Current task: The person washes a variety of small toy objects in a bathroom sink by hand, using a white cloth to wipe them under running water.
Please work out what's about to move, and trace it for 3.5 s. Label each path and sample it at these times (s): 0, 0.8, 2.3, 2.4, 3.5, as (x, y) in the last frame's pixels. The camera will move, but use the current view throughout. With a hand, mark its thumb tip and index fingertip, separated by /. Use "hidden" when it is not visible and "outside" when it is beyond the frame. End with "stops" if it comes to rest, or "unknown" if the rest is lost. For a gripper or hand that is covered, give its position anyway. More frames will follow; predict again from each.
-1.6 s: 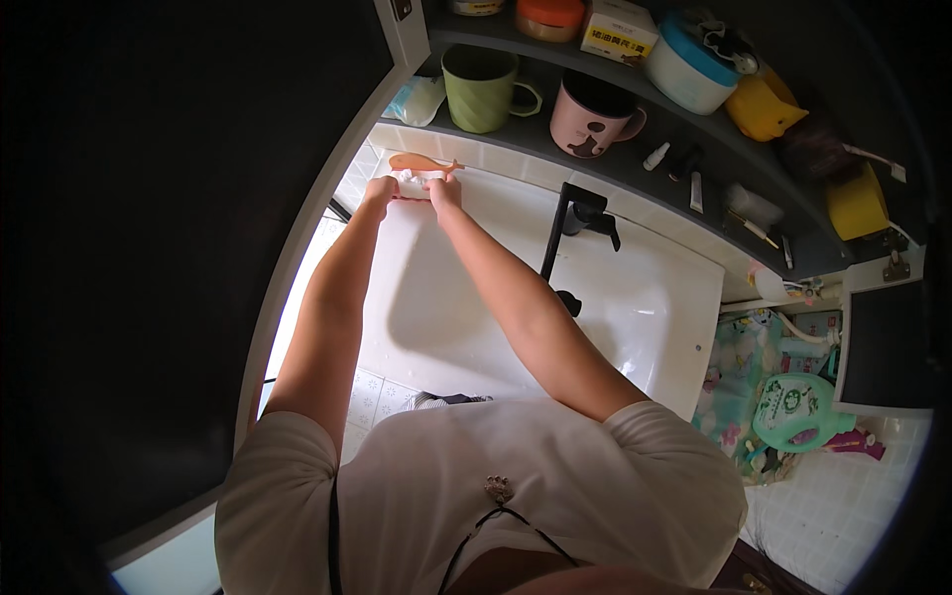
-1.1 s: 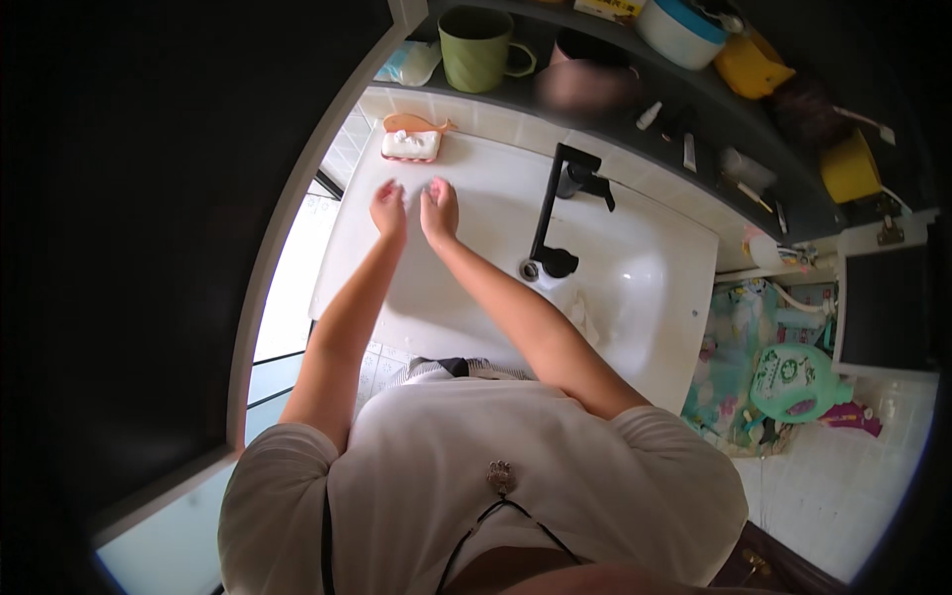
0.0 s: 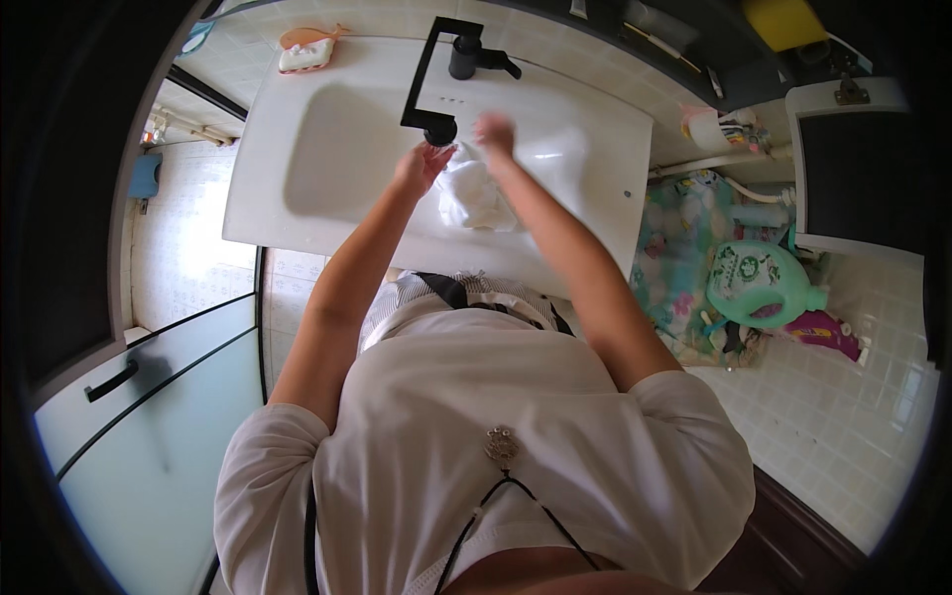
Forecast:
left hand: (427, 141)/(443, 138) (423, 150)/(439, 153) (427, 158)/(432, 160) (427, 158)/(434, 158) (406, 162)/(406, 161)
right hand: (476, 116)/(473, 123) (424, 146)/(415, 155) (455, 149)/(443, 151) (453, 150)/(440, 151) (428, 152)/(430, 151)

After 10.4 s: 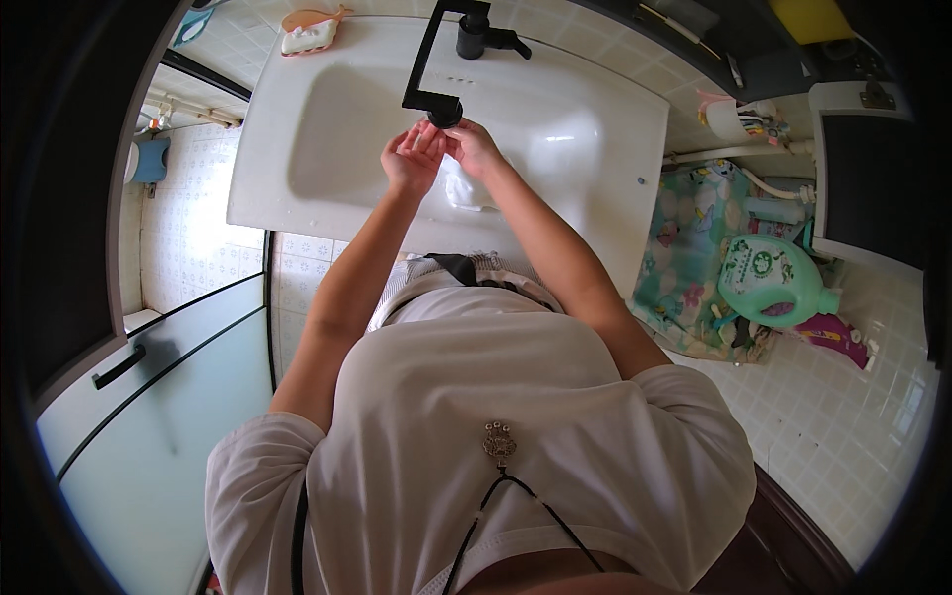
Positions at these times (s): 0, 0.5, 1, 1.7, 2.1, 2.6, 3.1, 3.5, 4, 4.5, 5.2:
left hand: (405, 136)/(421, 123) (407, 139)/(424, 129) (412, 141)/(431, 135) (412, 137)/(430, 129) (413, 140)/(429, 131) (413, 142)/(429, 134) (410, 135)/(427, 128) (420, 137)/(436, 133) (413, 144)/(426, 138) (440, 129)/(459, 133) (443, 135)/(451, 142)
right hand: (448, 118)/(438, 120) (447, 121)/(433, 121) (464, 130)/(440, 131) (455, 128)/(436, 128) (454, 131)/(440, 133) (452, 129)/(440, 131) (450, 120)/(436, 126) (452, 123)/(442, 126) (466, 121)/(459, 127) (466, 133)/(463, 140) (450, 138)/(444, 135)

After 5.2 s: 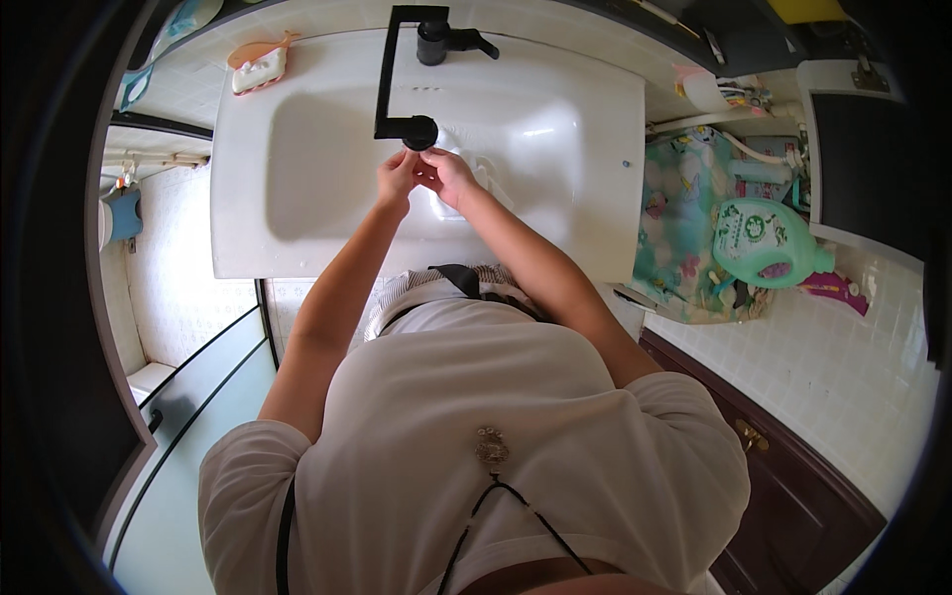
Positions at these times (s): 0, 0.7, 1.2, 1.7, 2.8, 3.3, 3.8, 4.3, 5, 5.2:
white cloth: (458, 189) (452, 176) (435, 157) (419, 170) (415, 175) (426, 180) (481, 170) (533, 159) (556, 152) (572, 169)
left hand: (416, 150)/(425, 154) (418, 174)/(409, 171) (402, 130)/(423, 127) (391, 137)/(413, 137) (386, 149)/(413, 137) (415, 150)/(431, 147) (465, 136)/(484, 136) (505, 134)/(514, 144) (545, 133)/(540, 138) (558, 147)/(551, 154)
right hand: (424, 151)/(417, 150) (435, 185)/(454, 162) (429, 138)/(455, 120) (408, 150)/(421, 149) (404, 158)/(401, 146) (420, 158)/(433, 164) (496, 147)/(493, 149) (525, 140)/(531, 148) (566, 140)/(553, 153) (590, 162)/(578, 174)

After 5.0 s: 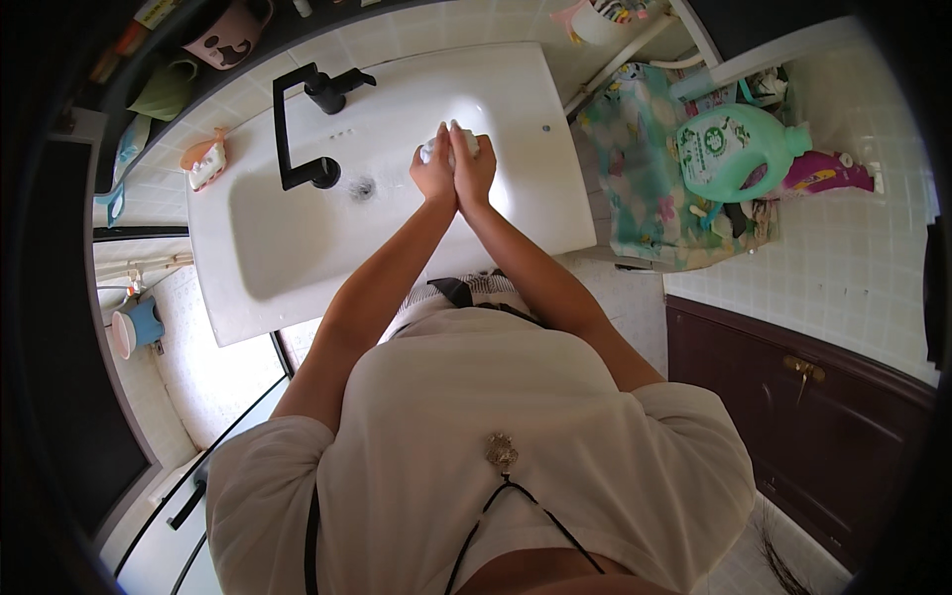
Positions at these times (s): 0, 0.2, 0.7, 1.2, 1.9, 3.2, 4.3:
white cloth: (451, 144) (475, 153) (542, 157) (542, 163) (542, 171) stops
black faucet lever handle: (354, 79) (354, 79) (354, 79) (370, 62) (347, 85) stops
bunch of colorful toothbrushes and toothpaste: (623, 9) (623, 9) (623, 9) (623, 9) (623, 9) (623, 9) (599, 2)
left hand: (440, 132)/(444, 139) (461, 139)/(462, 150) (542, 172)/(531, 142) (435, 171)/(436, 155) (446, 206)/(440, 196) (607, 157)/(605, 139) (600, 36)/(541, 6)
right hand: (458, 130)/(458, 147) (492, 140)/(490, 157) (556, 165)/(563, 158) (380, 86)/(393, 63) (453, 185)/(457, 208) (614, 150)/(607, 148) (622, 5)/(597, 18)

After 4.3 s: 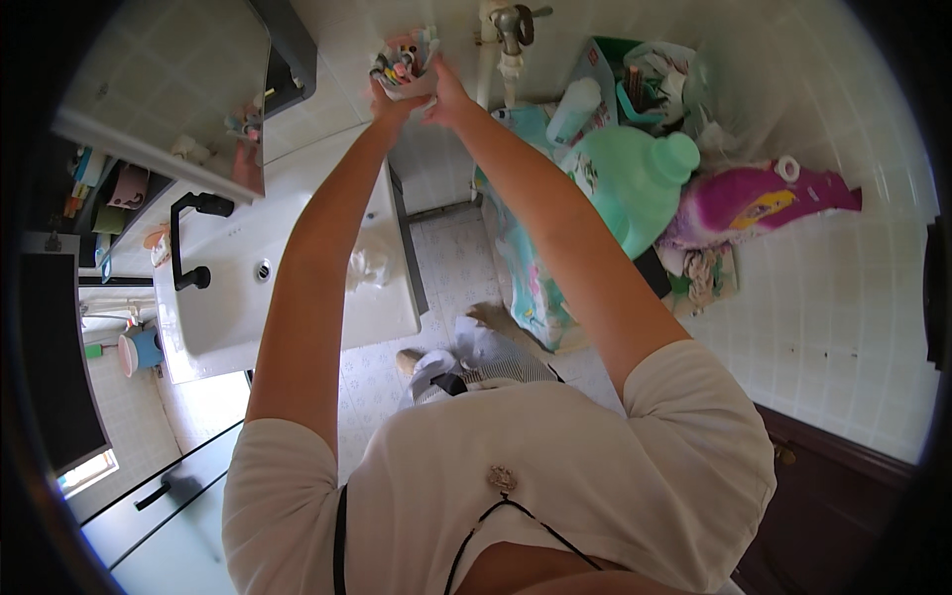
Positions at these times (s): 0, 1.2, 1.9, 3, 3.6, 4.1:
pink and white penguin toothbrush holder: (409, 83) (341, 265) (249, 298) (250, 261) (258, 240) (260, 231)
bunch of colorful toothbrushes and toothpaste: (403, 61) (313, 270) (224, 302) (243, 252) (245, 228) (335, 145)
left hand: (428, 95)/(374, 79) (370, 274)/(342, 240) (271, 303)/(240, 289) (269, 265)/(240, 245) (285, 257)/(252, 219) (281, 254)/(246, 226)
right hand: (435, 52)/(440, 71) (351, 247)/(364, 230) (259, 286)/(261, 280) (242, 262)/(272, 229) (261, 203)/(267, 196) (352, 119)/(347, 117)

